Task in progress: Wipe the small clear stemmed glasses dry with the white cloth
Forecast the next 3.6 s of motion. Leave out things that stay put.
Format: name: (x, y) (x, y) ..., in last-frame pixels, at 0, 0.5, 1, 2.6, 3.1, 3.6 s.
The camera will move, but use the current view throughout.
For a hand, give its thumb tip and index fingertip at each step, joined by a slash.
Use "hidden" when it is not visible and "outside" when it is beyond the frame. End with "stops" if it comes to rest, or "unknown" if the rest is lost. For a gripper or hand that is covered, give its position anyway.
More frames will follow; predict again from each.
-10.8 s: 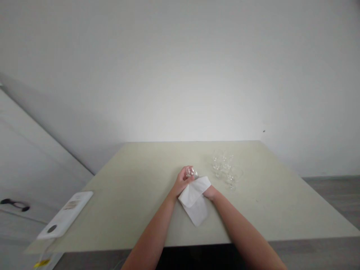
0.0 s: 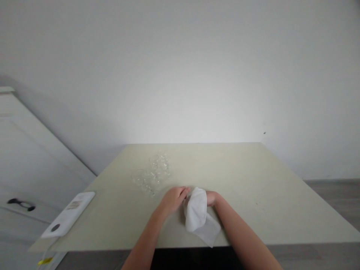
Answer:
white cloth: hidden hidden (200, 216) (192, 196) (198, 187) hidden
small clear stemmed glass: (187, 200) (189, 203) (188, 203) (151, 189) (190, 178) (191, 182)
left hand: (189, 189)/(187, 199) (194, 203)/(191, 203) (196, 197)/(191, 202) (160, 191)/(155, 191) (186, 181)/(187, 178) (187, 183)/(188, 182)

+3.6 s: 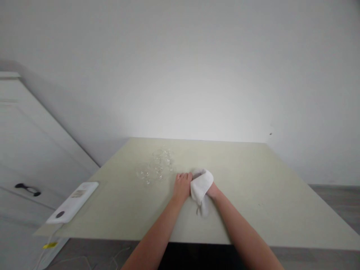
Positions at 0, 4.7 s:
small clear stemmed glass: (193, 178) (185, 172)
left hand: (190, 180)/(191, 179) (192, 175)/(185, 169)

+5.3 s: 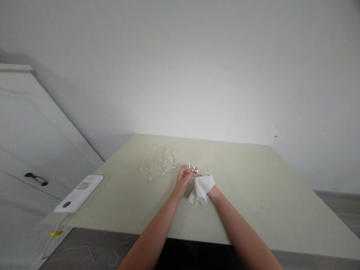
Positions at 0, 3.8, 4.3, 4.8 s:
white cloth: (202, 187) hidden (207, 179) (202, 184)
small clear stemmed glass: (191, 171) (226, 160) stops
small clear stemmed glass: (147, 170) (147, 170) (146, 172) (166, 171)
left hand: (192, 172)/(191, 167) (218, 168)/(215, 157) (155, 174)/(144, 167) (171, 172)/(166, 170)

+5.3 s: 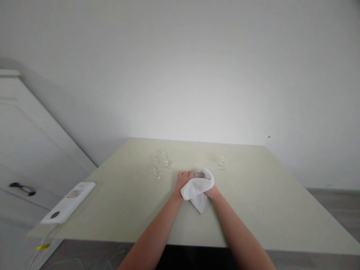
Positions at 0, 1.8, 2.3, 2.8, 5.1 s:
small clear stemmed glass: (196, 176) (193, 179) (193, 179) (195, 177) (195, 184)
left hand: (194, 181)/(194, 177) (195, 181)/(198, 170) (196, 181)/(197, 170) (197, 183)/(198, 168) (202, 192)/(200, 175)

